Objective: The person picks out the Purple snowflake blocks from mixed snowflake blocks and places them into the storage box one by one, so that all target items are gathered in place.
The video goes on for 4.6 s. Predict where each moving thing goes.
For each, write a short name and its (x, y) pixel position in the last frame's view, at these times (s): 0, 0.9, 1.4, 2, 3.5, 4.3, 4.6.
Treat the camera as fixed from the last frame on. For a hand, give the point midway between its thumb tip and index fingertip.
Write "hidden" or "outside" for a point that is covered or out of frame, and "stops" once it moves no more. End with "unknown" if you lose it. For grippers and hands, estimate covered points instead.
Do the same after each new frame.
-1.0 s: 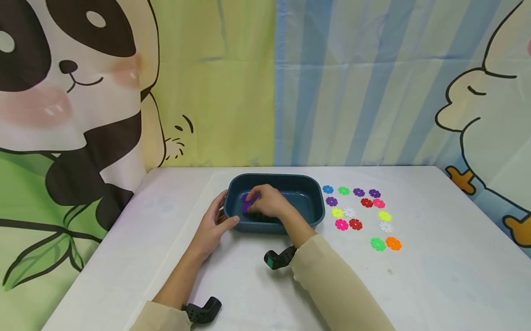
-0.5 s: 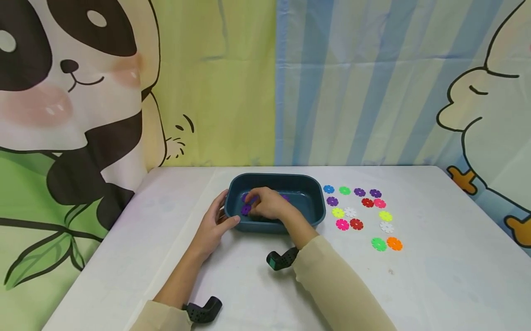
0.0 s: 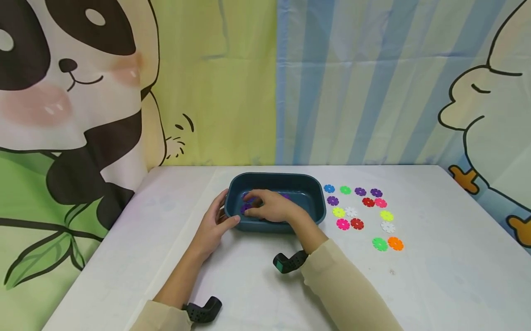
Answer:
right hand: (242, 208) (259, 200) (266, 198) (275, 197) (295, 187) (314, 178) (318, 177)

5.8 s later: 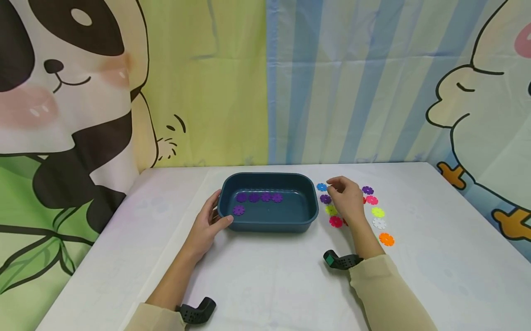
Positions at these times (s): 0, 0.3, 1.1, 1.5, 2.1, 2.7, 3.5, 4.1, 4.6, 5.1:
purple snowflake block: (325, 199) (325, 199) (325, 199) (325, 199) (325, 197) (325, 198) (324, 197) (326, 191) (329, 182) (330, 175)
right hand: (327, 185) (327, 191) (328, 194) (328, 195) (324, 198) (324, 199) (322, 197) (324, 191) (328, 179) (330, 173)

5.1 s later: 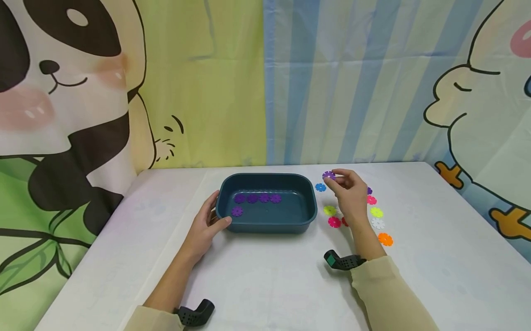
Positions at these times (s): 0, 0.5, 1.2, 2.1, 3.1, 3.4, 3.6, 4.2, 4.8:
purple snowflake block: (329, 175) (325, 172) (316, 172) (303, 174) (293, 177) (290, 178) (287, 178) (278, 180) (271, 185)
right hand: (328, 173) (325, 170) (316, 170) (302, 173) (291, 177) (288, 177) (286, 178) (276, 180) (269, 186)

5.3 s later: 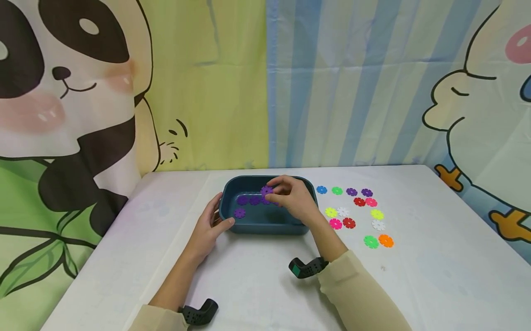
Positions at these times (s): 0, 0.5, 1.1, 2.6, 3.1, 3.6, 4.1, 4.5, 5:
purple snowflake block: (267, 191) (263, 194) (260, 200) (254, 212) stops
right hand: (265, 192) (261, 196) (257, 200) (251, 213) (252, 211) (255, 202) (261, 195) (271, 190) (278, 189)

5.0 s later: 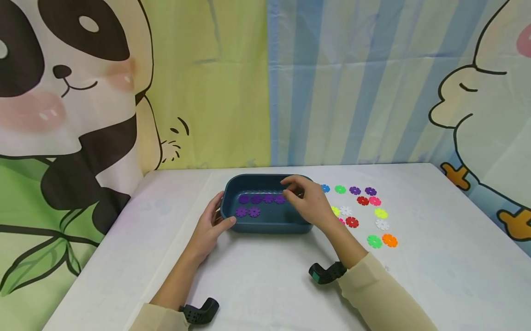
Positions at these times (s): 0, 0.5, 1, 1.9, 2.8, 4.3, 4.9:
right hand: (280, 188) (284, 187) (295, 178) (320, 166) (336, 163) (373, 185) (372, 190)

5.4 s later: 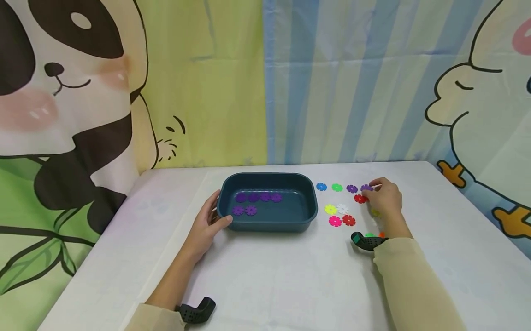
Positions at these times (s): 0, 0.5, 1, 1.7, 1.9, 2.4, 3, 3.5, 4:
purple snowflake block: (367, 188) (365, 188) (369, 185) (374, 180) (373, 177) (369, 171) (364, 167) (359, 165) (353, 164)
right hand: (368, 189) (366, 188) (369, 184) (376, 177) (375, 175) (371, 170) (364, 165) (359, 164) (354, 163)

